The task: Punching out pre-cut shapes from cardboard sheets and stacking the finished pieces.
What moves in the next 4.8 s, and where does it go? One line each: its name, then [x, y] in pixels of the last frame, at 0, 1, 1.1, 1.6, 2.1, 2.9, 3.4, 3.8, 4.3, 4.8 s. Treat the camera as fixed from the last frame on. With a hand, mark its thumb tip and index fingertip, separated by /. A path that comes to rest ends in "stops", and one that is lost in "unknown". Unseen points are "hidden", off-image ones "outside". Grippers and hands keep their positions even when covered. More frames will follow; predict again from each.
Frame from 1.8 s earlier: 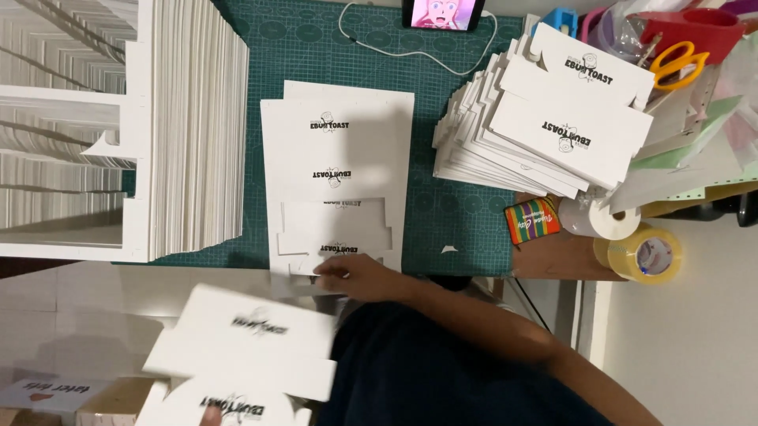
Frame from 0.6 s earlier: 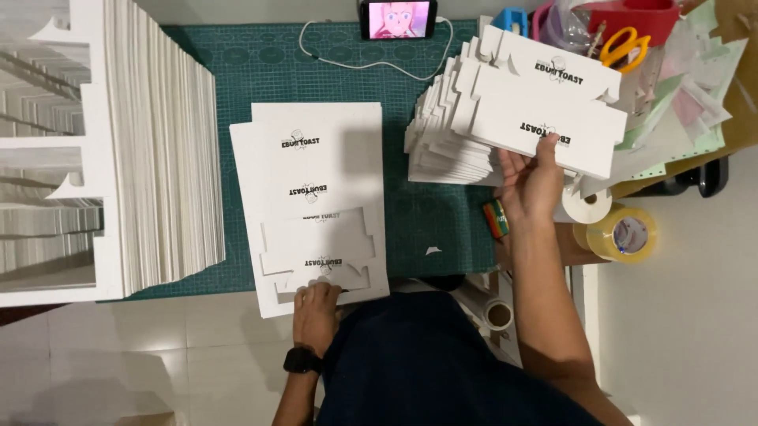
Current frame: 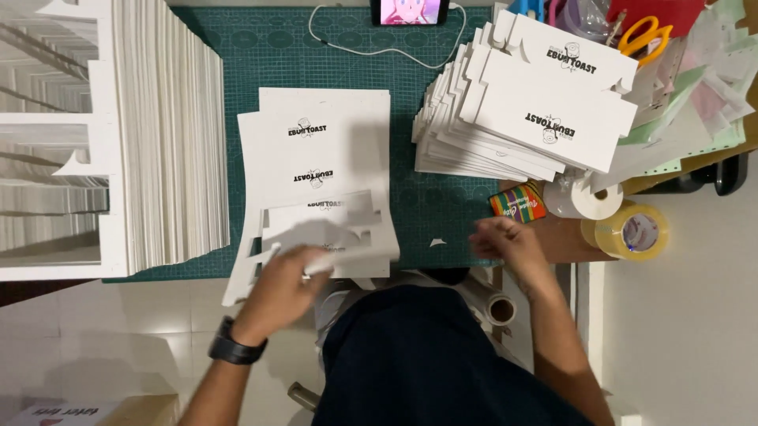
bunch of white pre-cut cardboard sheets: [313, 204] [331, 229] [321, 222] [325, 200] stops
left hand: [328, 273]/[338, 255] outside/[318, 243] [304, 343]/[295, 218] [287, 158]/[273, 142] [309, 304]/[271, 278] [299, 302]/[283, 284] [300, 269]/[286, 288] [296, 272]/[286, 276] [303, 268]/[289, 278] [289, 281]/[275, 271]
right hand: [482, 228]/[475, 228] [406, 260]/[398, 248] [405, 254]/[394, 241] [383, 229]/[385, 228] [384, 236]/[410, 221] [389, 273]/[412, 227] [304, 275]/[321, 283] [302, 275]/[320, 280] [310, 273]/[324, 279] [410, 256]/[414, 269]

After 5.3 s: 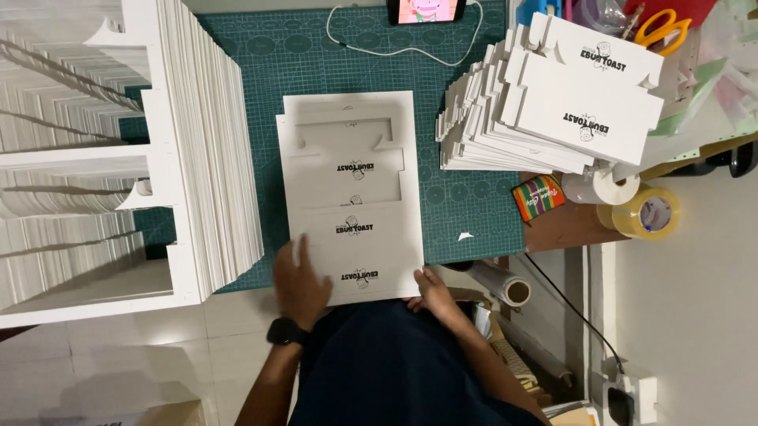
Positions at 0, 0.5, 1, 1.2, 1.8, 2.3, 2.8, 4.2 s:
left hand: [323, 277]/[302, 235] [391, 282]/[387, 214] [394, 282]/[385, 213] [387, 277]/[383, 218] [394, 216]/[335, 185] [394, 217]/[324, 188] stops
right hand: [416, 270]/[410, 276] [416, 272]/[412, 280] [418, 270]/[420, 277] [412, 244]/[422, 237] [407, 217]/[415, 223] [404, 220]/[413, 225] [398, 211]/[406, 203] [405, 233]/[416, 225]

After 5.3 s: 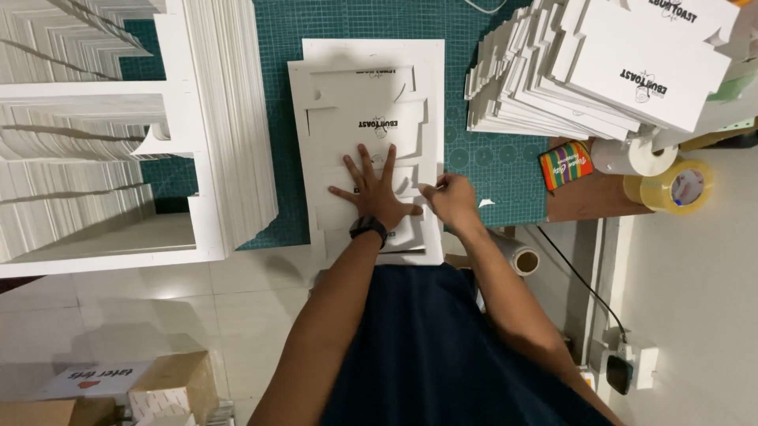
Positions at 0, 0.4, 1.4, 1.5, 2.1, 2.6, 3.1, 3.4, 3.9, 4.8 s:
left hand: [426, 210]/[391, 146] [410, 214]/[373, 148] [329, 181]/[320, 186] [327, 181]/[322, 191] [327, 191]/[312, 202] [340, 215]/[335, 228] [334, 201]/[336, 212] [334, 208]/[334, 216] [342, 202]/[338, 210] [346, 207]/[333, 205]
right hand: [428, 191]/[432, 189] [429, 189]/[433, 190] [332, 197]/[345, 209] [332, 197]/[345, 207] [332, 195]/[345, 206] [331, 197]/[345, 208] [328, 197]/[343, 206] [328, 201]/[341, 209] [335, 194]/[344, 200] [341, 195]/[349, 202]

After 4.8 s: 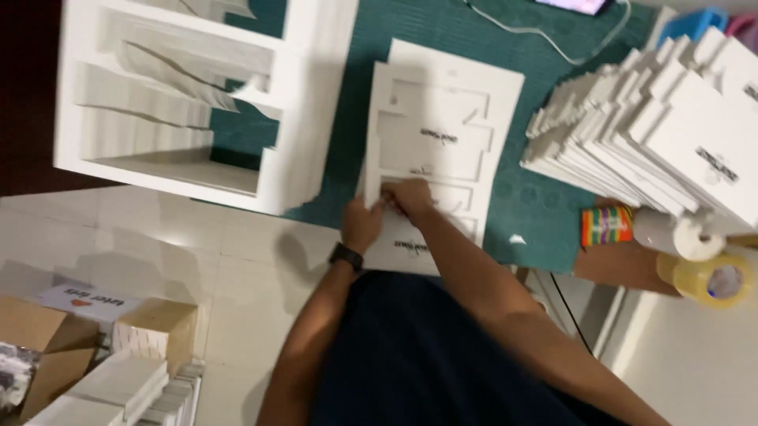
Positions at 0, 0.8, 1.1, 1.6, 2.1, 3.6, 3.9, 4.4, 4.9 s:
bunch of white pre-cut cardboard sheets: [426, 178] [480, 172] [484, 181] [518, 202] [578, 228] outside outside outside outside
left hand: [386, 202]/[372, 197] [424, 202]/[411, 222] [449, 207]/[434, 230] [480, 227]/[461, 220] [454, 288]/[427, 261] [78, 40]/[57, 7] [100, 78]/outside [121, 69]/outside [68, 91]/outside
right hand: [383, 190]/[389, 198] [400, 235]/[406, 229] [488, 228]/[500, 212] [505, 251]/[530, 187] [579, 255]/[634, 190] [262, 106]/[277, 24] [262, 110]/[275, 27] [259, 113]/[281, 33] outside

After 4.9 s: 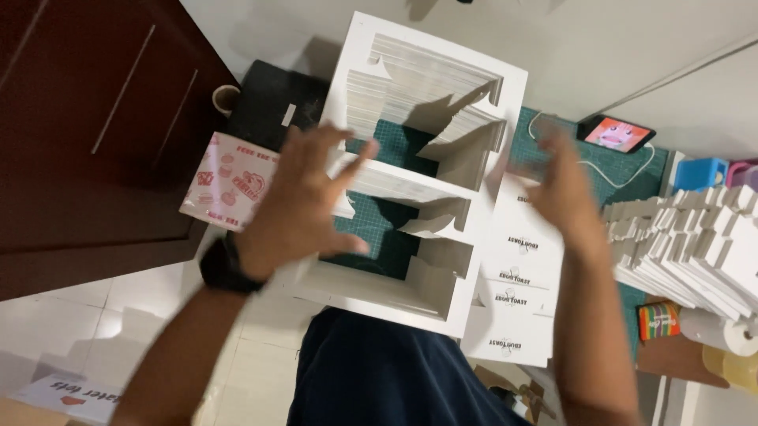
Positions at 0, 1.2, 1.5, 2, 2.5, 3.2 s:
bunch of white pre-cut cardboard sheets: [409, 178] [407, 179] [410, 179] [396, 173] [387, 168] [385, 199]
left hand: [379, 256]/[378, 144] [397, 327]/[389, 284] [378, 297]/[380, 271] [418, 175]/[420, 184] [428, 190]/[430, 184] [488, 301]/[486, 282]
right hand: [508, 174]/[539, 128] [485, 89]/[516, 52] [564, 97]/[583, 82] [549, 362]/[553, 357] [517, 371]/[537, 367] [529, 353]/[523, 346]

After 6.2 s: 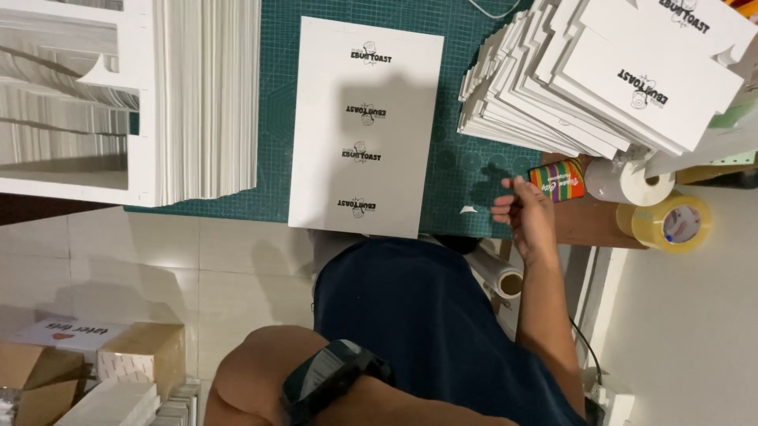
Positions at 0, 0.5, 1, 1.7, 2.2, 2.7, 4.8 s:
right hand: [520, 178]/[505, 183] [513, 182]/[499, 186] [466, 187]/[459, 192] [397, 229]/[420, 219] [395, 225]/[418, 217] [397, 222]/[417, 216] [219, 396]/[289, 362]

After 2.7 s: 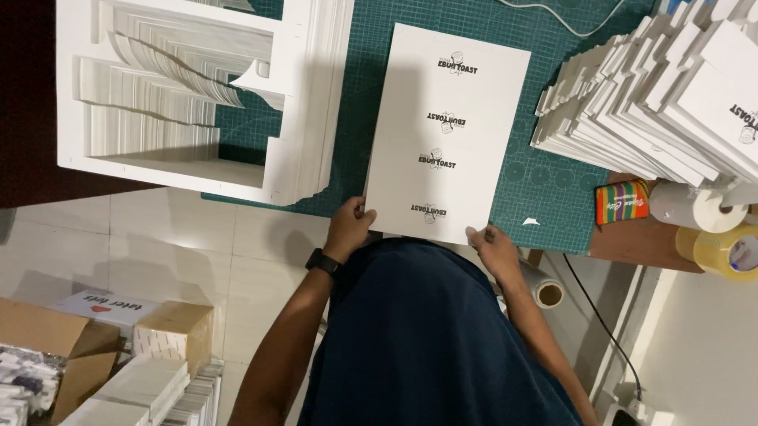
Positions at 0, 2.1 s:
left hand: [376, 211]/[363, 201] [383, 189]/[373, 183]
right hand: [469, 231]/[482, 225] [439, 400]/[479, 373]

